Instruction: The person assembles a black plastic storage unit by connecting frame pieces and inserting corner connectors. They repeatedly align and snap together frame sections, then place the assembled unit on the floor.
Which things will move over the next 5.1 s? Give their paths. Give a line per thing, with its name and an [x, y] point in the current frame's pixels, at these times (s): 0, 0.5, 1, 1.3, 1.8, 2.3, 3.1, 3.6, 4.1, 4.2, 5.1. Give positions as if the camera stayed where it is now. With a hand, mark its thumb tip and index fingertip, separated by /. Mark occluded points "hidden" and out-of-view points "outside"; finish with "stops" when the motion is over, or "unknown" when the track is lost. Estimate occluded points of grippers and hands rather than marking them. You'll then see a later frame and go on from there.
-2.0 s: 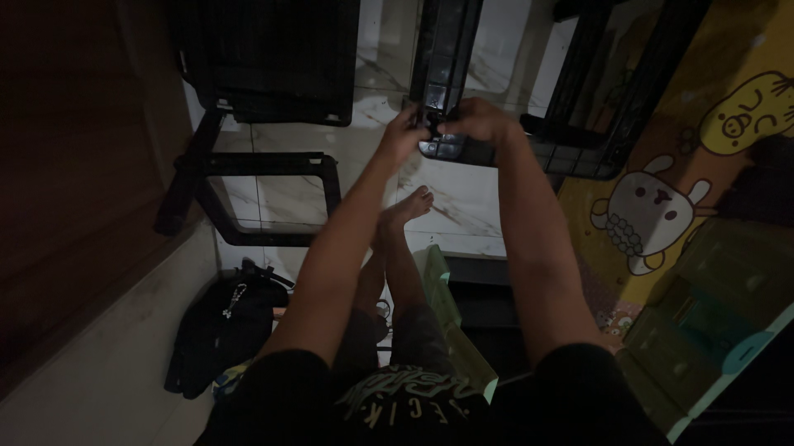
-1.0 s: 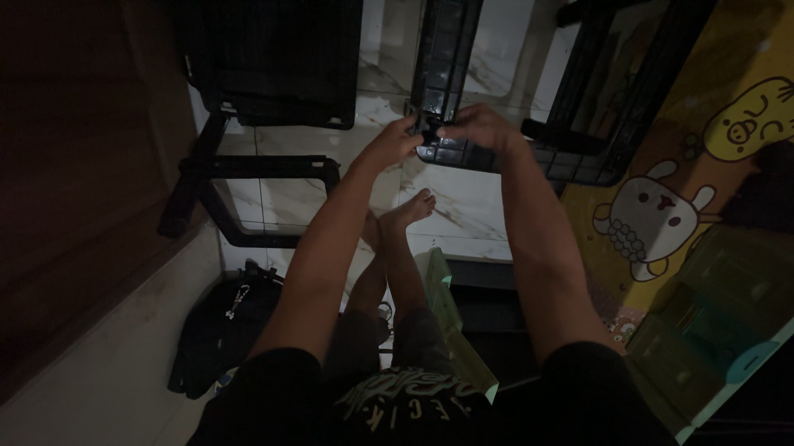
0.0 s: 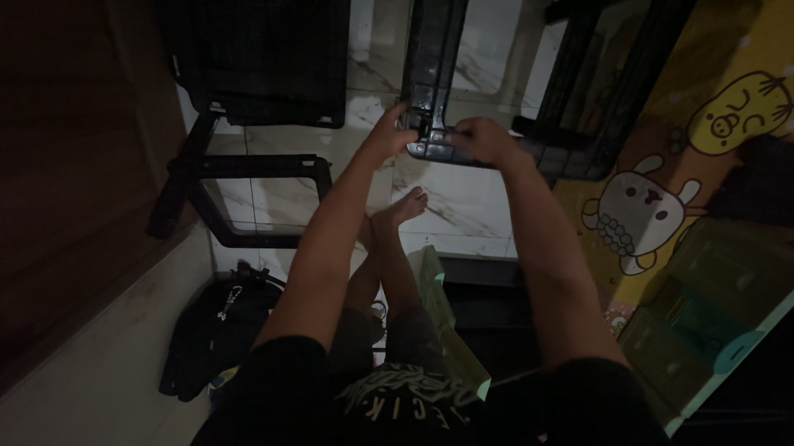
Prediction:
left hand: [414, 137]/[406, 108] [418, 146]/[417, 118] [426, 127]/[415, 110] [420, 148]/[410, 144] [416, 152]/[409, 141] [416, 146]/[407, 112] [423, 131]/[418, 113] [426, 126]/[416, 117] [422, 125]/[417, 108] [423, 126]/[417, 106] [425, 122]/[422, 116]
right hand: [447, 141]/[456, 141] [449, 143]/[464, 142] [453, 145]/[466, 146] [448, 148]/[449, 146] [446, 149]/[448, 141] [448, 147]/[451, 144] [451, 144]/[456, 134] [444, 117]/[454, 133] stops

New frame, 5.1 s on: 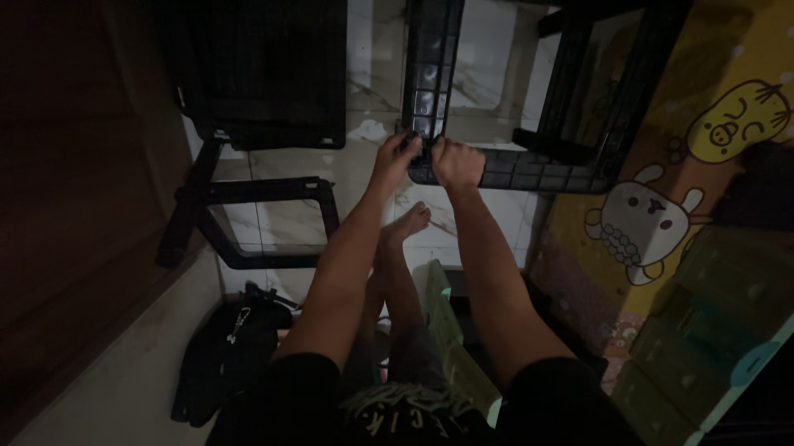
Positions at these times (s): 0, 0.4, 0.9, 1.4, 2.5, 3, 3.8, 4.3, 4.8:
black plastic frame assembly: [536, 84] [538, 76] [528, 71] [541, 60] [548, 60] [543, 67] [546, 70] [548, 73] [544, 57]
left hand: [418, 143]/[415, 136] [414, 120]/[413, 121] outside outside outside outside outside outside outside
right hand: [440, 139]/[446, 148] [441, 144]/[446, 156] [464, 72]/[462, 73] outside outside outside/[453, 6] outside/[445, 7] outside/[441, 6] outside

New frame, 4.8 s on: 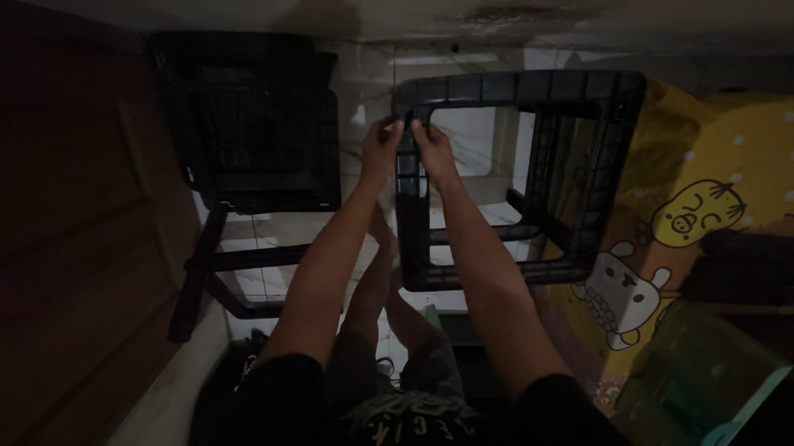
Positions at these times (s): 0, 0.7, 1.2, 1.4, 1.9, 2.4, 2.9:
black plastic frame assembly: [511, 178] [492, 179] [485, 178] [480, 174] [486, 170] [483, 171] [477, 173]
left hand: [401, 124]/[396, 119] [391, 107]/[373, 100] [511, 96]/[497, 84] [566, 89]/[565, 77] [572, 99]/[578, 88] [563, 103]/[568, 96] [563, 102]/[566, 91]
right hand: [416, 123]/[408, 129] [434, 119]/[430, 117] [601, 132]/[597, 141] [593, 130]/[602, 124] [576, 122]/[569, 119] [569, 120]/[568, 116] [558, 120]/[551, 121]

